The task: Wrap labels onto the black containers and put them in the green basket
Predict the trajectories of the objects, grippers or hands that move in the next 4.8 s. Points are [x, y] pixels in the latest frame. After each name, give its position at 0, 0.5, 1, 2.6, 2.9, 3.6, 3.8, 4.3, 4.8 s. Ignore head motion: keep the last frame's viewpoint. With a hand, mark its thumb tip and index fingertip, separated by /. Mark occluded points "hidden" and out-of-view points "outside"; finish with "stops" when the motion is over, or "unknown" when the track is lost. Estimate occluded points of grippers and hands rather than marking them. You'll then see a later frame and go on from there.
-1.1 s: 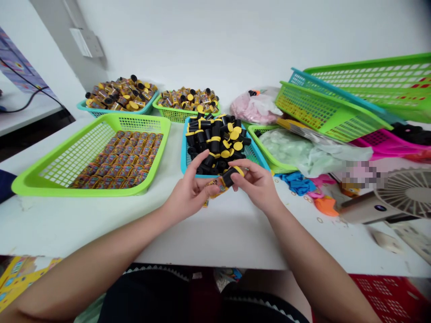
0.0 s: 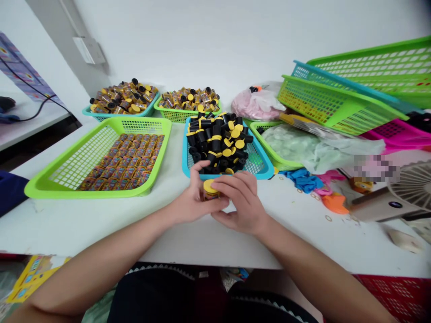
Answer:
black container with yellow lid: [210, 189] [209, 194] [122, 154] hidden hidden hidden hidden hidden hidden
yellow printed label sleeve: [209, 196] [209, 203] [114, 158] hidden hidden hidden hidden hidden hidden
black container with yellow lid: hidden hidden hidden [245, 166] [242, 169] [239, 178] [235, 180] [229, 182] [216, 183]
yellow printed label sleeve: hidden hidden hidden hidden [207, 216] [221, 189] [218, 187] [214, 188] [209, 187]
left hand: [228, 201]/[211, 163] [225, 203]/[210, 169] [140, 159]/[130, 159] [201, 206]/[214, 201] [200, 215]/[215, 213] [219, 184]/[221, 181] [215, 181]/[217, 177] [224, 197]/[219, 174] [223, 191]/[200, 151]
right hand: [216, 202]/[212, 185] [211, 206]/[205, 198] [209, 160]/[216, 153] [240, 169]/[239, 157] [237, 171]/[235, 160] [248, 173]/[238, 167] [245, 177]/[235, 169] [232, 189]/[228, 173] [216, 203]/[216, 182]

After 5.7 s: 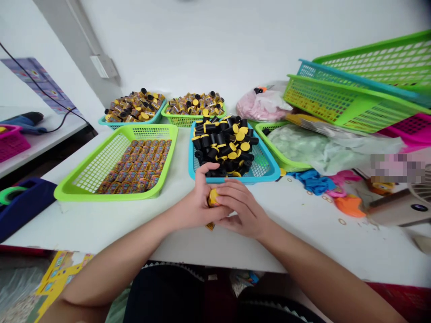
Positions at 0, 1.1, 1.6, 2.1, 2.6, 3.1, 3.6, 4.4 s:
black container with yellow lid: [213, 198] [129, 180] hidden hidden hidden hidden hidden hidden
yellow printed label sleeve: [210, 203] [129, 182] hidden hidden hidden hidden hidden hidden
black container with yellow lid: hidden hidden [249, 164] [253, 174] [245, 172] [237, 175] [229, 182] [231, 189]
yellow printed label sleeve: [210, 225] [210, 225] [208, 216] [225, 216] [229, 186] [226, 183] [219, 188] [218, 191]
left hand: [229, 211]/[225, 173] [135, 184]/[134, 185] [221, 263]/[215, 230] [217, 216]/[228, 216] [226, 193]/[224, 166] [223, 188]/[208, 155] [230, 195]/[200, 153] [232, 202]/[198, 154]
right hand: [215, 215]/[213, 201] [212, 177]/[214, 174] [243, 167]/[247, 161] [241, 178]/[243, 170] [255, 168]/[243, 152] [243, 174]/[231, 161] [235, 186]/[227, 166] [241, 188]/[229, 184]

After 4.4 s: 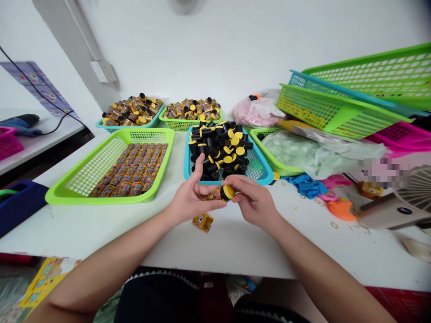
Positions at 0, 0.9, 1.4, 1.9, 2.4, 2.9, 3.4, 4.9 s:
black container with yellow lid: [226, 192] [219, 196] [213, 206] [210, 205] [145, 182] [113, 183] hidden hidden
yellow printed label sleeve: [213, 195] [218, 201] [211, 210] [209, 209] [147, 187] [117, 185] hidden hidden
black container with yellow lid: hidden hidden hidden hidden hidden hidden [253, 165] [225, 183]
yellow printed label sleeve: [203, 222] [203, 222] [203, 222] [203, 222] [203, 222] [203, 222] [203, 222] [210, 192]
left hand: [226, 205]/[194, 157] [235, 204]/[232, 181] [234, 219]/[234, 183] [227, 216]/[225, 174] [158, 188]/[149, 178] [122, 182]/[120, 181] [181, 209]/[190, 199] [221, 197]/[218, 176]
right hand: [235, 191]/[223, 187] [215, 208]/[217, 190] [212, 224]/[211, 203] [212, 224]/[208, 208] [203, 179]/[201, 170] [196, 176]/[199, 176] [242, 171]/[251, 161] [230, 186]/[222, 169]

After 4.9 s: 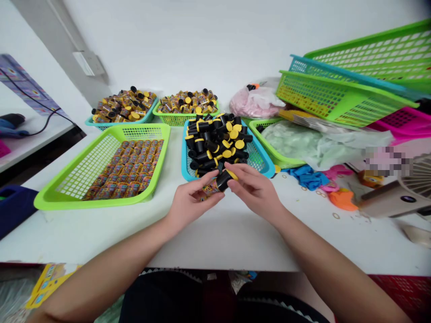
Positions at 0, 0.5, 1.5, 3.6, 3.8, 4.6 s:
black container with yellow lid: [225, 179] [219, 187] [209, 195] [95, 185] [94, 186] hidden
yellow printed label sleeve: [209, 189] [206, 194] [209, 201] [95, 189] [95, 190] hidden
black container with yellow lid: hidden hidden hidden hidden [237, 165] [265, 151]
left hand: [222, 194]/[217, 172] [219, 196]/[206, 157] [225, 202]/[212, 163] [105, 186]/[104, 182] [101, 191]/[102, 188] [201, 214]/[217, 209]
right hand: [231, 182]/[221, 165] [222, 195]/[217, 173] [218, 207]/[212, 189] unknown

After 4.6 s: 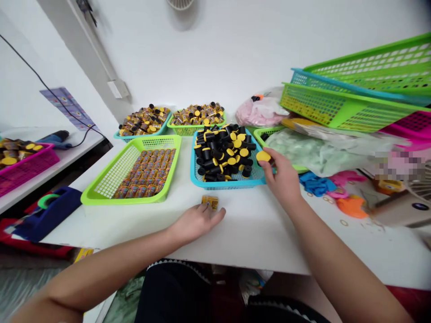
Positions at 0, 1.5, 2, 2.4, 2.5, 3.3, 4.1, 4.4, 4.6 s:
black container with yellow lid: [264, 159] [226, 190] [228, 200] [224, 194] [221, 191] [215, 203] [174, 193] [116, 179] [118, 183]
yellow printed label sleeve: [210, 203] [216, 200] [220, 204] [223, 199] [222, 197] [215, 208] [174, 197] [118, 180] [121, 186]
left hand: [207, 215]/[222, 211] [225, 202]/[207, 164] [227, 209]/[215, 168] [224, 202]/[210, 166] [224, 200]/[208, 165] [232, 211]/[221, 181] [182, 197]/[176, 191] [126, 178]/[122, 179] [128, 180]/[120, 182]
right hand: [261, 160]/[262, 150] [228, 197]/[219, 180] [232, 209]/[224, 194] [229, 203]/[224, 190] [222, 214]/[220, 189] [215, 219]/[210, 201] [211, 197]/[212, 173] [218, 172]/[219, 166] [217, 175]/[219, 167]

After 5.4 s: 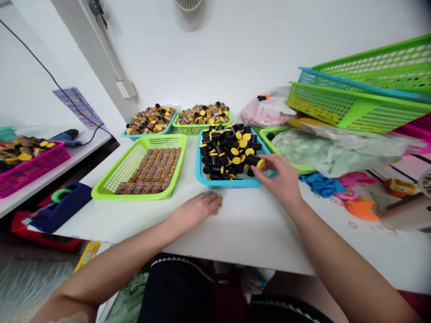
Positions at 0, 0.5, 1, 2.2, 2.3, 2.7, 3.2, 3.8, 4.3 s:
black container with yellow lid: [255, 161] [252, 163] [247, 167] [232, 194] [231, 195] [222, 189] [218, 187] [154, 161] hidden
yellow printed label sleeve: [218, 205] [215, 203] [229, 197] [224, 199] [225, 198] [220, 193] [214, 190] [154, 163] hidden
black container with yellow lid: hidden hidden hidden hidden hidden hidden hidden [248, 170] [263, 160]
left hand: [217, 210]/[223, 203] [210, 205]/[221, 202] [238, 198]/[236, 187] [235, 204]/[228, 172] [234, 203]/[227, 171] [231, 194]/[209, 164] [226, 191]/[222, 184] [165, 165]/[161, 165] [172, 167]/[173, 168]
right hand: [256, 166]/[258, 157] [255, 168]/[254, 157] [250, 175]/[250, 162] [228, 199]/[234, 197] [235, 187]/[244, 200] [224, 202]/[221, 183] [238, 184]/[242, 163] [246, 177]/[244, 173] [259, 160]/[268, 158]

